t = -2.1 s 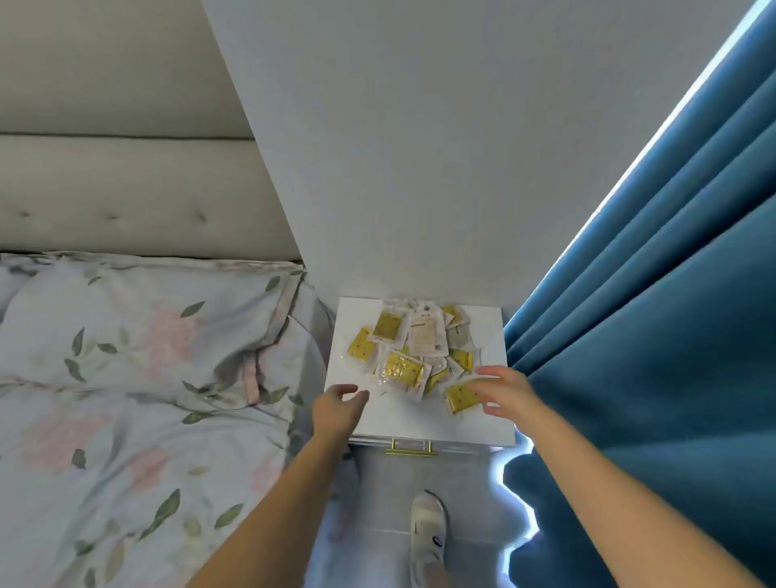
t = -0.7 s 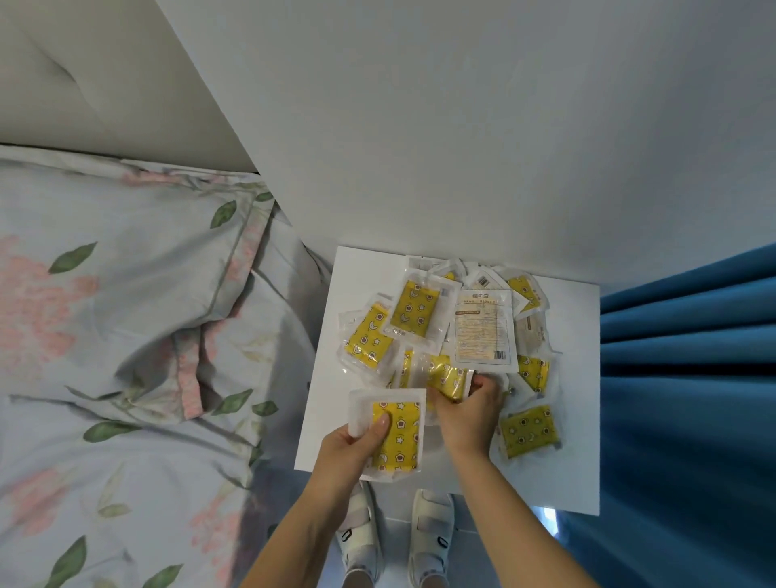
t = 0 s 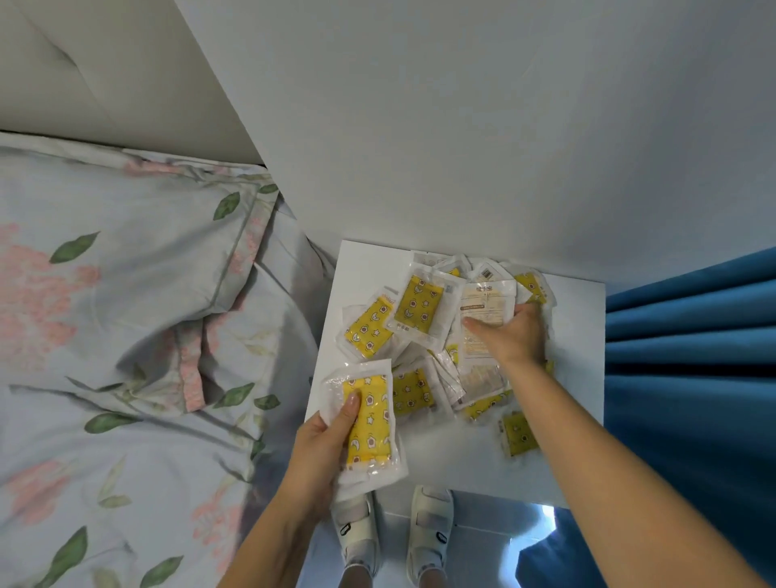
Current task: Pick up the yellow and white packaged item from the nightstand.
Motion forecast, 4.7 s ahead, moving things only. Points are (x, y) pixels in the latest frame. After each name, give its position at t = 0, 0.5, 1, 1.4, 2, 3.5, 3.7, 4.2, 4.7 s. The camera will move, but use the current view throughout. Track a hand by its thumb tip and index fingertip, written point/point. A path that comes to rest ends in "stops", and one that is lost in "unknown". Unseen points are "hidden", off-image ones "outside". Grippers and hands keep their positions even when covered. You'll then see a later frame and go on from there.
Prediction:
yellow patterned packets: (366, 424) (352, 397) (341, 400) (328, 418) hidden hidden hidden hidden hidden
white printed-label packets: (486, 318) (420, 309) (409, 304) (441, 358) hidden hidden hidden hidden hidden
left hand: (360, 399)/(375, 408) (349, 382)/(356, 383) (337, 378)/(341, 385) (306, 396)/(326, 400) unknown
right hand: (464, 316)/(503, 311) (399, 291)/(430, 307) (395, 299)/(416, 296) (429, 353)/(427, 341) unknown

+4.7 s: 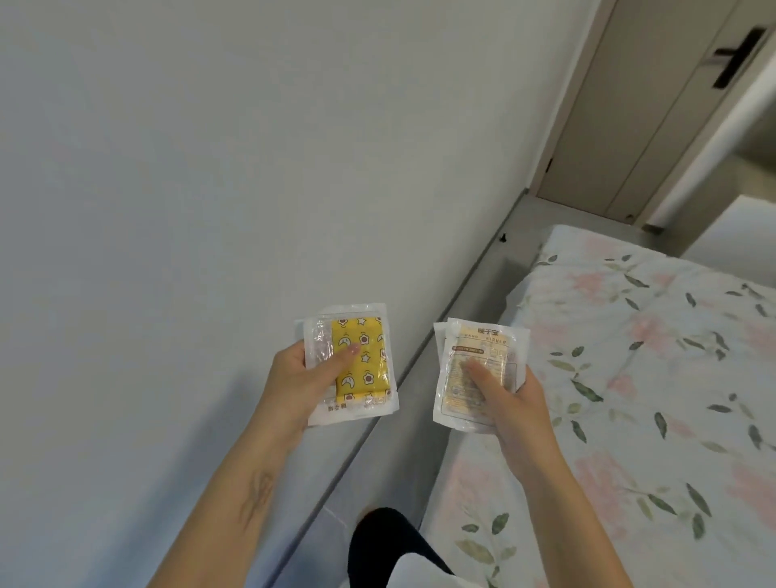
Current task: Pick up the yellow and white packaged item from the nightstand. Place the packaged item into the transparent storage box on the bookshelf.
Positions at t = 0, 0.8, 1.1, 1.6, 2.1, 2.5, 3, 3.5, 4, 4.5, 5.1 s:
yellow patterned packets: (353, 361) (502, 156) (516, 127) (534, 102) (579, 91) (604, 56) (647, 35) (727, 31) outside outside outside
white printed-label packets: (479, 376) (578, 145) (599, 113) (591, 76) (624, 69) (647, 34) (682, 20) (752, 24) outside outside outside
left hand: (358, 347)/(355, 340) (514, 128)/(508, 131) (527, 101)/(523, 104) (541, 79)/(540, 78) (587, 73)/(586, 74) (611, 40)/(611, 41) (654, 23)/(654, 24) (735, 25)/(735, 28) outside outside outside
right hand: (469, 361)/(468, 350) (575, 153)/(576, 150) (596, 124)/(601, 121) (587, 89)/(588, 87) (621, 80)/(623, 78) (643, 48)/(645, 45) (683, 32)/(684, 31) (755, 35)/(758, 38) outside outside outside

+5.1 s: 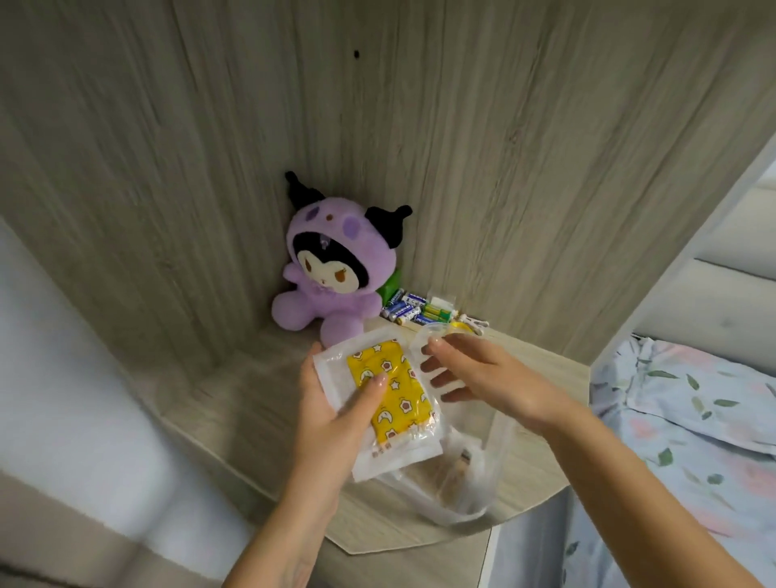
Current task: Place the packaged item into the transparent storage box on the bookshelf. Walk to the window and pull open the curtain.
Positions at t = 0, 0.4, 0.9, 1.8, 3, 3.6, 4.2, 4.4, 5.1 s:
yellow patterned packets: (384, 398) (460, 372) (439, 406) (448, 402) (479, 445) hidden hidden hidden hidden
left hand: (382, 377)/(351, 345) (389, 394)/(365, 377) (363, 411)/(374, 421) (365, 407)/(377, 417) outside unknown
right hand: (422, 344)/(416, 353) (448, 378)/(440, 340) (424, 417)/(436, 388) (430, 407)/(437, 364) outside unknown

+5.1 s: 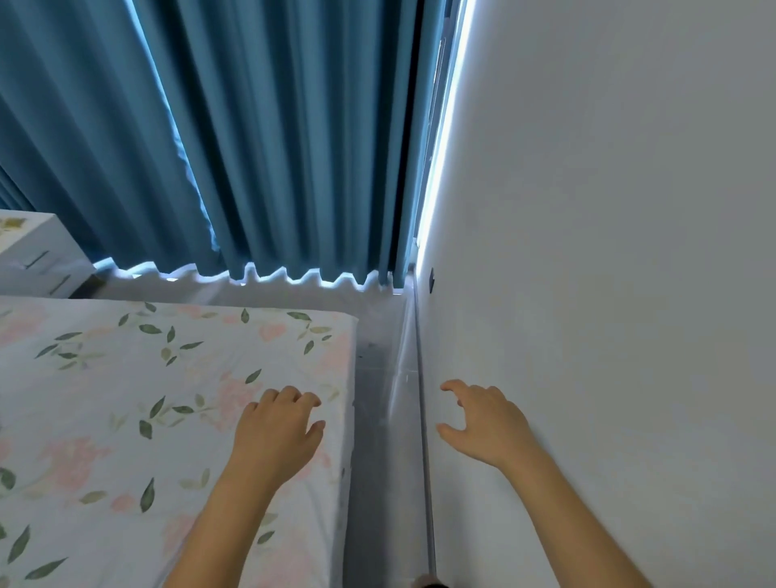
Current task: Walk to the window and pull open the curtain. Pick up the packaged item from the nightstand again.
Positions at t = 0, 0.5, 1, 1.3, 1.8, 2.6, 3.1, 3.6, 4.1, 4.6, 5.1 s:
yellow patterned packets: hidden hidden hidden hidden hidden (12, 223) (12, 223) (12, 223) (10, 224) (9, 225) outside
left hand: (325, 411)/(320, 391) (360, 217)/(356, 212) (340, 160)/(335, 163) (312, 154)/(309, 158) (227, 136)/(222, 141) (55, 141)/(57, 148) outside outside outside outside outside
right hand: (435, 419)/(438, 378) (416, 235)/(420, 222) (390, 162)/(391, 157) (359, 153)/(357, 150) (255, 121)/(255, 121) (66, 121)/(63, 124) outside outside (2, 211)/outside outside outside

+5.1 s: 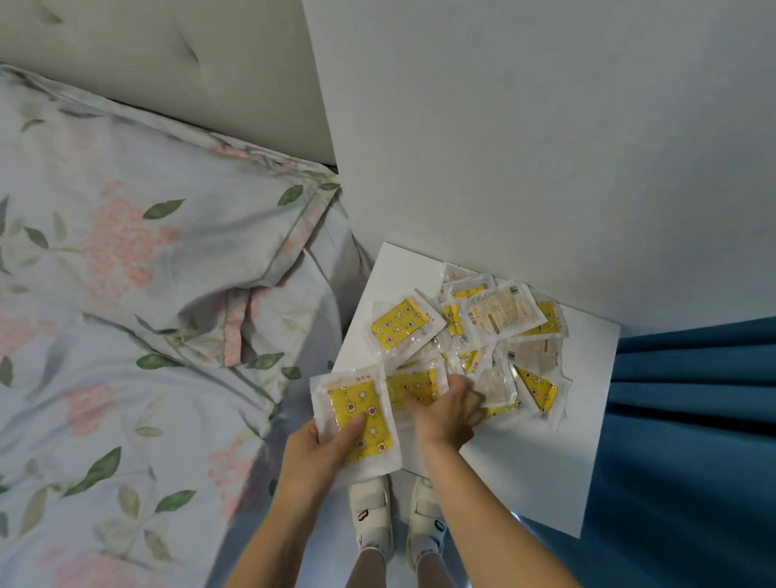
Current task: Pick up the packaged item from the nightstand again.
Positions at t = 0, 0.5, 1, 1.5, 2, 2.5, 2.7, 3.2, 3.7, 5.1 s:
yellow patterned packets: (358, 421) (386, 447) (358, 437) (352, 439) (341, 433) (326, 414) (317, 413) (294, 414) (269, 411) hidden
white printed-label packets: hidden (432, 370) (422, 389) (424, 397) (435, 403) (405, 351) (401, 335) (400, 348) (380, 349) hidden
left hand: (363, 418)/(363, 423) (389, 442)/(386, 426) (369, 424)/(367, 427) (361, 438)/(363, 436) (342, 427)/(344, 421) (319, 411)/(330, 406) (309, 407)/(322, 404) (283, 410)/(293, 405) (249, 420)/(264, 406) unknown
right hand: (402, 394)/(445, 380) (405, 423)/(410, 413) (404, 429)/(416, 384) (448, 446)/(427, 395) (472, 461)/(445, 400) (397, 352)/(399, 342) (381, 338)/(393, 323) (390, 359)/(389, 331) (358, 325)/(371, 305) unknown

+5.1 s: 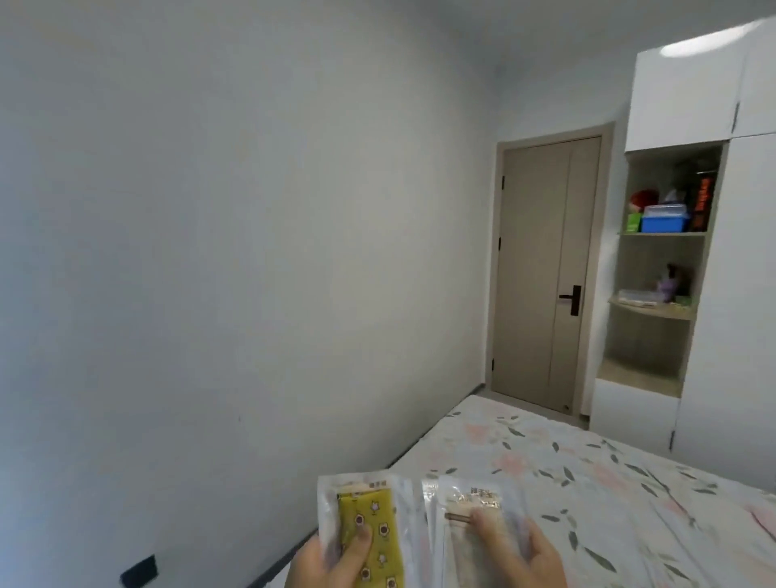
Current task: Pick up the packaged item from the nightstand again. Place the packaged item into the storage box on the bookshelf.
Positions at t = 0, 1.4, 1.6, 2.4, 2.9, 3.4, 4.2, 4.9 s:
yellow patterned packets: (369, 533) (226, 321) (244, 321) (364, 299) (405, 292) (436, 283) (504, 281) (559, 282)
white printed-label packets: (478, 533) (264, 326) (278, 326) (388, 304) (424, 298) (451, 286) (521, 287) (570, 286)
left hand: (376, 526)/(378, 523) (227, 316)/(231, 316) (245, 315)/(249, 316) (364, 295)/(367, 297) (406, 289)/(407, 290) (436, 281)/(438, 281) (506, 279)/(507, 279) (561, 281)/(562, 281)
right hand: (472, 526)/(480, 525) (265, 314)/(268, 316) (280, 313)/(284, 316) (390, 297)/(392, 298) (426, 292)/(427, 292) (451, 281)/(453, 282) (523, 282)/(525, 284) (574, 283)/(575, 284)

